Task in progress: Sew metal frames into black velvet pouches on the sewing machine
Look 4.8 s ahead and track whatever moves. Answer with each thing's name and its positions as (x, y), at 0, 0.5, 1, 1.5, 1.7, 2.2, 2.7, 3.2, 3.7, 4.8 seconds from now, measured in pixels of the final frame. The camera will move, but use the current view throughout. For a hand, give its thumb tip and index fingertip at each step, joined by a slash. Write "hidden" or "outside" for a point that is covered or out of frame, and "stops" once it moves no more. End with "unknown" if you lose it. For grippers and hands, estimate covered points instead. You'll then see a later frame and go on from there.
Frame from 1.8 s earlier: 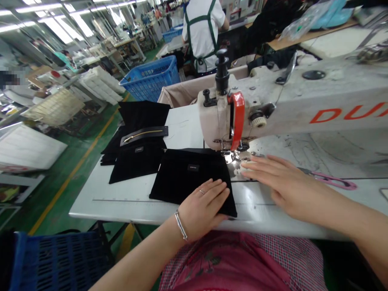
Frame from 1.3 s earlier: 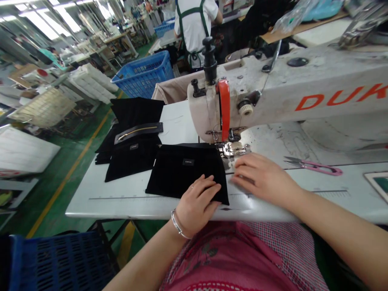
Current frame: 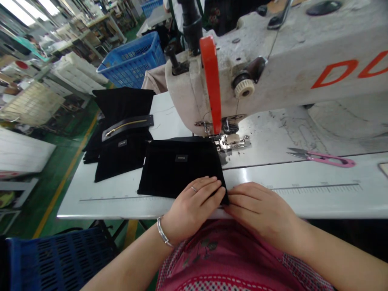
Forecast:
black velvet zipper pouch: (182, 169) (179, 170) (178, 161) (179, 158) (179, 156) (179, 157) (179, 156) (180, 156) (179, 155) (174, 126)
black velvet zipper pouch: (125, 131) (125, 131) (125, 131) (115, 125) stops
left hand: (214, 202)/(225, 194) (217, 182)/(222, 168) (209, 165)/(215, 153) (125, 150)/(125, 138) (177, 175)/(180, 163) (212, 186)/(220, 182) (211, 186)/(219, 181) (213, 189)/(220, 186) (211, 189)/(219, 185) (207, 144)/(213, 143)
right hand: (235, 213)/(224, 210) (235, 213)/(221, 207) (228, 196)/(218, 192) (227, 193)/(218, 190) (229, 192)/(221, 190) (229, 196)/(222, 193) (229, 195)/(222, 193) (229, 196)/(223, 193) (230, 195)/(217, 187) (221, 164)/(215, 158)

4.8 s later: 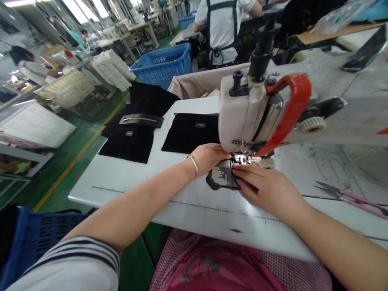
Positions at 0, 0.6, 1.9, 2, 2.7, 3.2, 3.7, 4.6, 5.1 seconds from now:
black velvet zipper pouch: (198, 134) (197, 136) (195, 200) (196, 200) (204, 214) (219, 216) (224, 218) (208, 212) (209, 212)
left hand: (226, 157)/(232, 158) (218, 158)/(231, 157) (222, 181)/(228, 185) (222, 180)/(227, 184) (231, 182)/(238, 181) (188, 193)/(177, 191) (186, 200)/(190, 198) (208, 264)/(231, 247) (239, 288)/(253, 282)
right hand: (240, 182)/(233, 174) (244, 181)/(236, 179) (245, 193)/(237, 187) (243, 196)/(235, 186) (239, 198)/(233, 186) (241, 189)/(240, 193) (235, 194)/(227, 194) (242, 264)/(237, 275) (244, 287)/outside

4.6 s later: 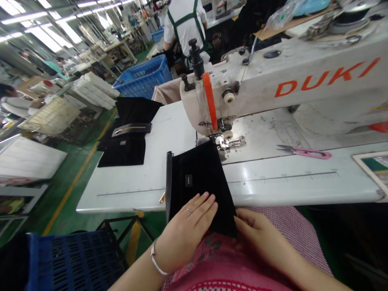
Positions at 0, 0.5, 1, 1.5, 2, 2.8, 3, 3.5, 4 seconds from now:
black velvet zipper pouch: (199, 188) (199, 187) (200, 187) (196, 184) (195, 167) (192, 143) (191, 137) (188, 123) (188, 123)
left hand: (204, 224)/(219, 207) (228, 232)/(237, 224) (227, 235)/(235, 227) (225, 226)/(234, 199) (220, 207)/(224, 204) (213, 171)/(218, 170) (211, 161)/(217, 162) (207, 144)/(213, 146) (207, 143)/(213, 145)
right hand: (230, 217)/(229, 229) (233, 233)/(236, 244) (232, 241)/(235, 251) (248, 237)/(234, 233) (235, 206)/(222, 204) (227, 176)/(218, 171) (226, 167)/(217, 162) (224, 160)/(218, 157) (224, 159)/(218, 156)

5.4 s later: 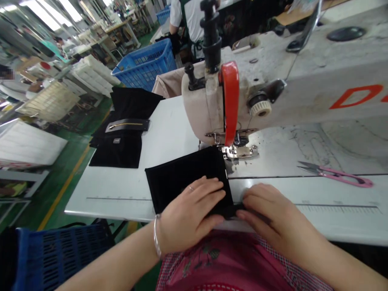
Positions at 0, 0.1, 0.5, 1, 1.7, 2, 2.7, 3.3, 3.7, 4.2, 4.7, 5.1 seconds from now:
black velvet zipper pouch: (189, 184) (189, 184) (187, 184) (186, 163) (186, 144) (188, 138) (186, 142) (185, 139) (184, 139) (182, 139) (179, 140) (171, 171)
left hand: (224, 215)/(229, 192) (231, 230)/(234, 205) (232, 223)/(235, 204) (221, 191)/(228, 181) (218, 166)/(221, 160) (214, 163)/(217, 163) (219, 165)/(222, 165) (218, 157)/(220, 157) (218, 155)/(220, 156) (216, 155)/(219, 155) (212, 154)/(217, 155) (206, 224)/(200, 179)
right hand: (241, 211)/(249, 216) (244, 213)/(253, 224) (244, 211)/(233, 201) (233, 188)/(223, 181) (231, 167)/(225, 159) (239, 157)/(240, 156) (231, 169)/(225, 164) (231, 163)/(226, 160) (230, 161)/(226, 159) (230, 160)/(225, 159) (229, 159)/(222, 158) (234, 160)/(227, 157)

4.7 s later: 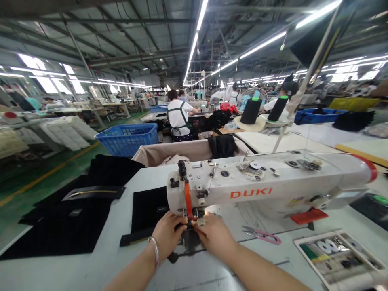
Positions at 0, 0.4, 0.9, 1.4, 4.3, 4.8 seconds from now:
black velvet zipper pouch: (154, 212) (139, 251) (135, 249) (135, 251) hidden hidden
left hand: (182, 225)/(187, 225) outside/(168, 259) (166, 271)/(181, 248) (163, 277)/(177, 248) unknown
right hand: (196, 229)/(190, 229) (199, 231)/(194, 227) (232, 232)/(226, 219) (239, 235)/(235, 226) unknown

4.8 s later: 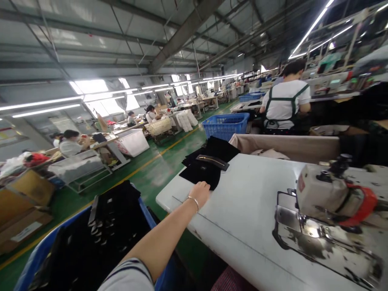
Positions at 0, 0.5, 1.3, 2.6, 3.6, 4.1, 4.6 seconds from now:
black velvet zipper pouch: (211, 162) (237, 224) (268, 261) (271, 281) (254, 225) (258, 226) (258, 219)
left hand: (215, 191)/(212, 185) (264, 262)/(262, 234) (280, 260)/(280, 247) (285, 271)/(278, 266) (297, 220)/(300, 217) (300, 232)/(311, 230) (298, 228)/(310, 228)

